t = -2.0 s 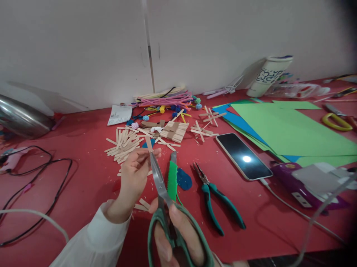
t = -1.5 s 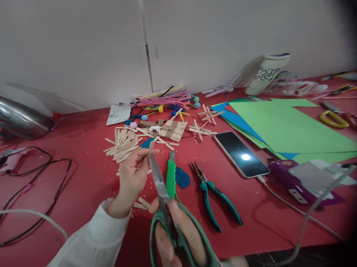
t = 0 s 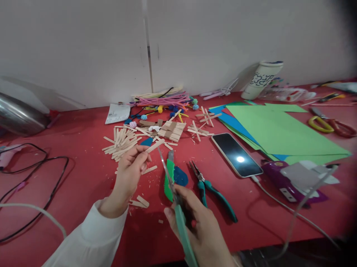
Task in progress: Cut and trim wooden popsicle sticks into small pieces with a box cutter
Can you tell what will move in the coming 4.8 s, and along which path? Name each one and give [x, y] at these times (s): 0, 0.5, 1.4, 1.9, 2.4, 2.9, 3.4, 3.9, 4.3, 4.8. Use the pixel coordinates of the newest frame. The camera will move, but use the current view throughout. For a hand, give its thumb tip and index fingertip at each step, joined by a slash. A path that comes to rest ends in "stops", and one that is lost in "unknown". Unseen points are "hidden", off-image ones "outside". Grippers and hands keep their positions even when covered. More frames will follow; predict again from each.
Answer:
green-handled scissors: [176, 199] [224, 173] [177, 147] [184, 145] [191, 145] [187, 152] [180, 161] [193, 142] [197, 143] [177, 171]
wooden popsicle stick: [153, 148] [158, 145] [142, 136] [154, 148] [177, 160] [157, 141] [141, 136] [163, 149] [170, 159] [147, 138]
left hand: [147, 152]/[148, 151] [153, 153]/[152, 152] [144, 140]/[140, 144] [157, 164]/[149, 169] [181, 167]/[179, 170] [154, 149]/[152, 149] [139, 143]/[137, 142] [152, 152]/[153, 150] [169, 165]/[170, 163] [140, 146]/[142, 145]
right hand: [165, 213]/[169, 191] [215, 188]/[221, 155] [186, 156]/[177, 142] [176, 159]/[181, 145] [181, 154]/[185, 143] [178, 160]/[181, 150] [178, 169]/[173, 160] [183, 150]/[185, 147] [183, 150]/[187, 143] [169, 178]/[170, 180]

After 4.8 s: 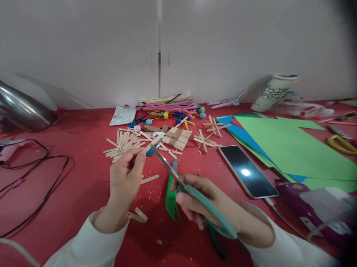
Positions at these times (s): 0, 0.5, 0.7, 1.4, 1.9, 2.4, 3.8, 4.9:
green-handled scissors: [183, 186] [181, 187] [182, 188] [182, 188] [184, 191] [214, 170] [213, 173] [213, 173]
green box cutter: [172, 191] [172, 191] [172, 191] [172, 191] [172, 191] [172, 191] hidden [191, 208]
wooden popsicle stick: [152, 145] [151, 146] [151, 145] [153, 148] [153, 153] [152, 153] [156, 152] [165, 154]
left hand: [143, 153]/[145, 152] [142, 152]/[145, 148] [140, 152]/[143, 148] [141, 154]/[147, 151] [145, 156]/[149, 155] [146, 154]/[148, 155] [153, 160]/[153, 163] [160, 168]/[159, 167]
right hand: [174, 195]/[174, 194] [174, 197]/[175, 202] [176, 197]/[176, 203] [184, 187]/[172, 205] [173, 198]/[176, 206] [224, 177]/[222, 170] unknown

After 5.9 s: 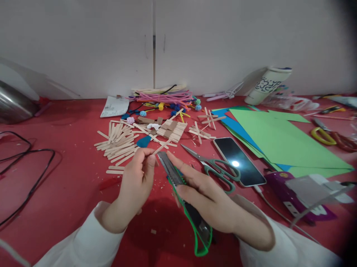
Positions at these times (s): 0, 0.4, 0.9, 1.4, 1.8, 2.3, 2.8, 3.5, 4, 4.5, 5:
green box cutter: [187, 200] [184, 199] [188, 204] [190, 205] [187, 205] [190, 200] [184, 190] [183, 194] [189, 197] [185, 195] [185, 182]
wooden popsicle stick: [160, 148] [161, 149] [161, 149] [162, 149] [162, 150] [151, 144] [162, 150] [163, 161] [165, 162] [165, 160] [154, 144]
left hand: [153, 156]/[155, 159] [154, 155]/[157, 165] [154, 155]/[155, 166] [155, 155]/[157, 167] [154, 156]/[154, 169] [146, 150]/[147, 160] [155, 155]/[156, 160] [156, 162]/[155, 171] [158, 164]/[157, 173] [157, 162]/[156, 171] [147, 151]/[148, 158]
right hand: [178, 187]/[166, 153] [177, 190]/[165, 157] [180, 191]/[164, 157] [179, 190]/[166, 155] [178, 190]/[165, 157] [182, 191]/[168, 156] [182, 191]/[167, 158] [184, 193]/[166, 166] [187, 196]/[168, 165] [184, 195]/[167, 164] [178, 177]/[175, 180]

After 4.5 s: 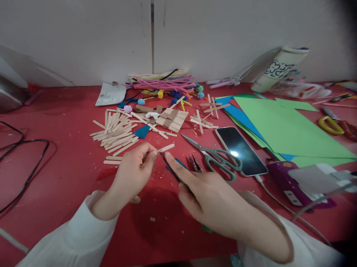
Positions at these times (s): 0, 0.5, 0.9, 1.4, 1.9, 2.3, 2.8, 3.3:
green box cutter: [184, 185] [184, 173] [184, 169] [182, 166] [207, 218] [240, 266] outside outside
wooden popsicle stick: [163, 150] [151, 133] [153, 137] [146, 152] [160, 182] [173, 214] [179, 217] [179, 218]
left hand: [155, 152]/[154, 161] [144, 141]/[145, 148] [148, 145]/[150, 148] [145, 160]/[141, 163] [153, 182]/[153, 182] [166, 218]/[168, 214] [172, 243]/[189, 224] [183, 239]/[185, 219]
right hand: [183, 185]/[165, 154] [177, 167]/[173, 171] [177, 156]/[171, 157] [177, 166]/[164, 151] [209, 228]/[192, 176] outside/[225, 232] outside/[207, 266] [205, 252]/[211, 232]

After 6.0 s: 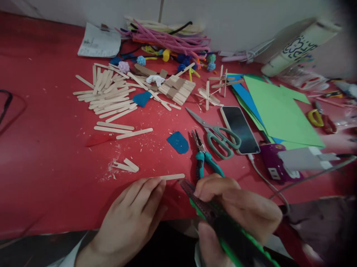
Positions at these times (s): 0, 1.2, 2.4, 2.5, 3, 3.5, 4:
green box cutter: [226, 228] [216, 222] [244, 212] [244, 212] [230, 214] [225, 216] [225, 216]
right hand: [207, 219]/[219, 199] [198, 209]/[196, 206] [284, 221]/[242, 222] [281, 220]/[242, 222] [273, 215]/[232, 228] [238, 218]/[223, 239] [240, 221]/[225, 241]

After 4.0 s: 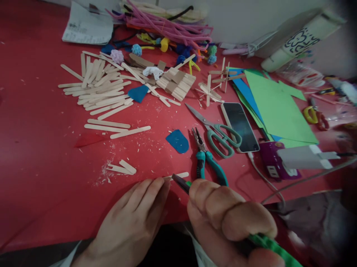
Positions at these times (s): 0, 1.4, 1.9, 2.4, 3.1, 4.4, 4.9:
green box cutter: [240, 234] [182, 184] [180, 181] [254, 254] [265, 238] [231, 209] [228, 142]
wooden popsicle stick: [171, 177] [169, 178] [169, 178] [172, 178] [176, 156] [168, 151] [165, 135]
left hand: [153, 206]/[166, 186] [246, 227]/[257, 224] [237, 239]/[243, 220] [160, 178]/[156, 184] [176, 160]/[161, 165] [159, 150]/[157, 153] [155, 131]/[154, 133]

